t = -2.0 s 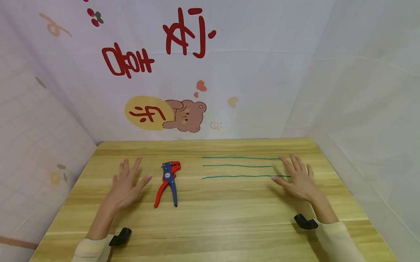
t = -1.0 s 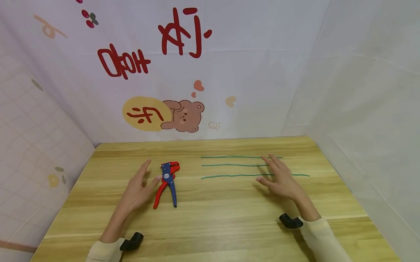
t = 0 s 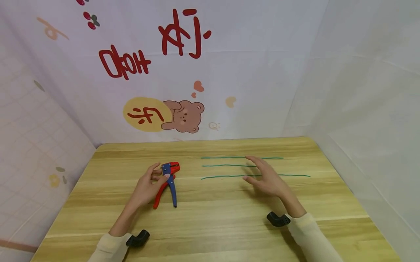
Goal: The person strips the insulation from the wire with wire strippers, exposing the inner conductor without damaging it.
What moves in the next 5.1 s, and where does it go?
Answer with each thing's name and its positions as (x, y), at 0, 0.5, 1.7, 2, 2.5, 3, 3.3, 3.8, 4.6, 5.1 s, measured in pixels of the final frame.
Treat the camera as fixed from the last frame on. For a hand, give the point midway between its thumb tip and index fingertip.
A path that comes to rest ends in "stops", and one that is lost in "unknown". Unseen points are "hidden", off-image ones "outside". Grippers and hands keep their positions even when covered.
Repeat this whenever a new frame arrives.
left hand: (162, 170) (165, 169) (166, 175) (168, 179) (168, 184) (169, 186) (169, 185) (169, 184) (165, 181) (170, 178)
right hand: (246, 169) (235, 171) (223, 180) (223, 179) (224, 181) (225, 181) (226, 180) stops

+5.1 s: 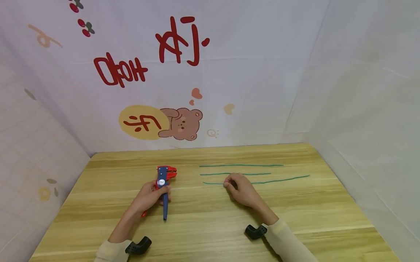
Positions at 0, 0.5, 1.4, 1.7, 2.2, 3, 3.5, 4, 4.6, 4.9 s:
red and blue wire stripper: (161, 184) (167, 183) (170, 184) (172, 184) (174, 184) (179, 180) (180, 176) (184, 176) (184, 170) (186, 171)
long green wire: (257, 183) (256, 182) (257, 182) (258, 181) (258, 179) (258, 174) (256, 170) (257, 168) (256, 163) (258, 164)
left hand: (167, 188) (173, 188) (177, 185) (178, 185) (180, 185) (187, 181) (189, 177) (194, 176) (197, 173) (198, 175)
right hand: (225, 186) (225, 186) (225, 186) (226, 185) (227, 183) (228, 175) (229, 168) (232, 165) stops

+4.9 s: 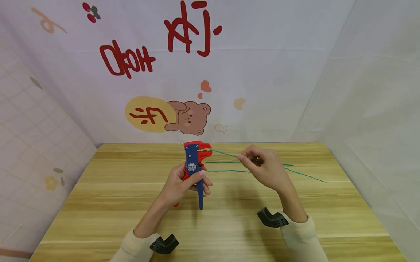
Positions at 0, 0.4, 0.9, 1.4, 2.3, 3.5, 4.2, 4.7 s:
red and blue wire stripper: (192, 168) (191, 169) (193, 171) (193, 173) (193, 175) (194, 176) stops
left hand: (204, 172) (203, 170) (204, 172) (203, 182) (204, 183) (207, 191) stops

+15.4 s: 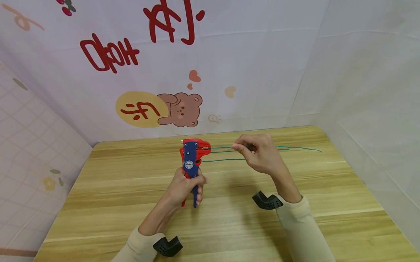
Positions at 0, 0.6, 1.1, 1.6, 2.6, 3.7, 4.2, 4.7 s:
red and blue wire stripper: (189, 165) (189, 166) (152, 155) (166, 161) (172, 160) stops
long green wire: (263, 147) (264, 147) (299, 142) (289, 146) (271, 154) (270, 164) (270, 169) (270, 170)
left hand: (205, 180) (205, 180) (172, 166) (185, 173) (191, 172) (189, 170) stops
right hand: (233, 151) (235, 151) (270, 138) (254, 145) (243, 152) (240, 165) (239, 171) (239, 171)

